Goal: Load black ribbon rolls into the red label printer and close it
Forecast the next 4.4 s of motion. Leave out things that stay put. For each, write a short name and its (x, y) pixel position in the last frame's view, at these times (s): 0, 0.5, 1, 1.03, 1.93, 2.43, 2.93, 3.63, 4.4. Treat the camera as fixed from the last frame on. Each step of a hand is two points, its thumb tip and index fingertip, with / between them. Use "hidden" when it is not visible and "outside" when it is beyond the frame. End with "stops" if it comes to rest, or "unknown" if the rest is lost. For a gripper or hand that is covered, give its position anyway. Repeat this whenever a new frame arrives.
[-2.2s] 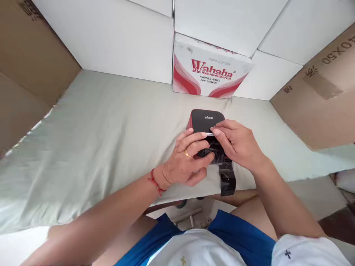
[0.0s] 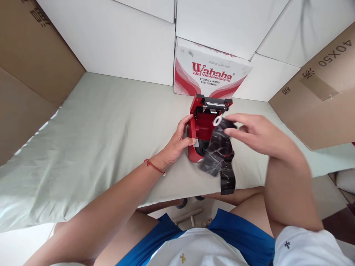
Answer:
red and black label printer: (206, 132) (209, 134) (209, 132) (209, 132) (205, 122) (207, 132) (207, 134) (209, 136) (207, 131)
black ribbon roll: (219, 143) (245, 164) stops
black ribbon roll: (227, 180) (227, 180) (244, 174) (243, 170) (214, 151) (215, 153) (214, 150) (212, 152) (217, 148)
left hand: (195, 141)/(193, 116) (195, 141)/(193, 116) (195, 141)/(193, 115) (195, 141)/(193, 115) (201, 163)/(211, 157) (200, 164)/(212, 157) (188, 137)/(197, 128) (195, 141)/(188, 112) (194, 141)/(189, 113)
right hand: (218, 130)/(214, 124) (240, 146)/(236, 142) (241, 165)/(226, 160) (238, 159)/(223, 152) (211, 132)/(207, 138) (214, 113)/(212, 120) (217, 133)/(210, 140) (220, 166)/(211, 157) (204, 133)/(206, 130)

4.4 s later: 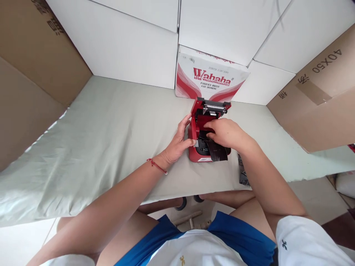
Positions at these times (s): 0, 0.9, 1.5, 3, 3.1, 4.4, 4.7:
black ribbon roll: (243, 171) (243, 171) (245, 175) (215, 148) (215, 149) (213, 151) (211, 144)
black ribbon roll: (216, 148) (219, 161) (222, 173) stops
left hand: (195, 141)/(190, 114) (193, 142)/(193, 117) (194, 141)/(194, 117) (203, 164)/(210, 161) (203, 165)/(211, 162) (199, 143)/(193, 114) (197, 143)/(191, 115)

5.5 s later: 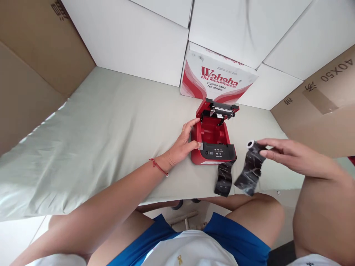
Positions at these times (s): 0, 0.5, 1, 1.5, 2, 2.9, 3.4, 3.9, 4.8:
black ribbon roll: (252, 164) (242, 171) stops
black ribbon roll: (224, 178) (225, 177) (229, 155) (222, 152) (220, 154) (220, 154) (220, 156) (220, 151) (235, 173)
left hand: (199, 144)/(200, 119) (198, 144)/(201, 119) (199, 145)/(202, 119) (202, 144)/(205, 122) (201, 136)/(200, 116) (205, 143)/(208, 135) (202, 146)/(201, 114) (201, 145)/(200, 116) (199, 144)/(201, 120)
right hand: (258, 152)/(250, 146) (227, 159)/(226, 155) (224, 140)/(218, 135) (212, 141)/(210, 141) (224, 111)/(221, 103) (225, 147)/(217, 144) (228, 171)/(219, 162) (222, 135)/(219, 137) (237, 153)/(234, 152)

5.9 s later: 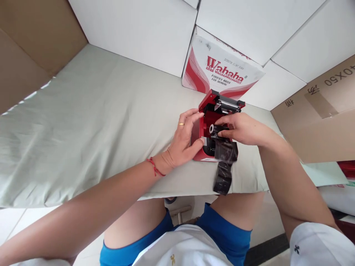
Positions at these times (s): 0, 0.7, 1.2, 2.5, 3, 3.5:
red and black label printer: (214, 127) (214, 125) (213, 129) (218, 133) stops
left hand: (201, 141)/(206, 117) (215, 161)/(223, 159) (220, 164)/(223, 167) (204, 139)/(213, 130) (204, 141)/(211, 133) (202, 146)/(211, 128)
right hand: (219, 134)/(212, 131) (214, 136)/(207, 133) (228, 110)/(219, 111) (234, 150)/(221, 138) (231, 152)/(222, 138) (236, 155)/(224, 137)

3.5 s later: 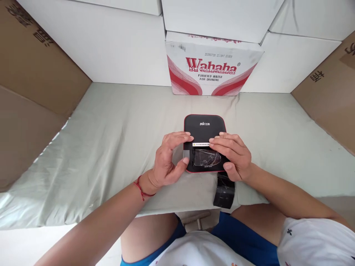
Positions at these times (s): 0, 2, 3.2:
black ribbon roll: (207, 158) (267, 149) (254, 180)
black ribbon roll: (225, 191) (225, 191) (208, 153)
left hand: (187, 159)/(189, 139) (156, 202)/(165, 208) (154, 203)/(165, 204)
right hand: (225, 166)/(209, 146) (278, 169)/(276, 174) (209, 138)/(206, 138)

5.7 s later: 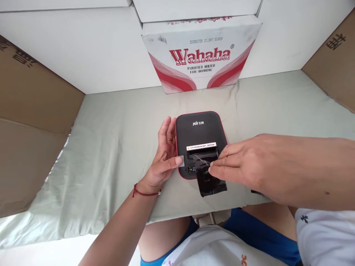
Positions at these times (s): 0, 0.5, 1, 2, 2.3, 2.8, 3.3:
red and black label printer: (201, 143) (201, 140) (201, 137) (200, 137) (201, 137) (202, 136) (201, 134)
black ribbon roll: (256, 192) (256, 192) (256, 192) (256, 192) (271, 182) (210, 163) (198, 160)
black ribbon roll: hidden (208, 164) (207, 157) (234, 159) stops

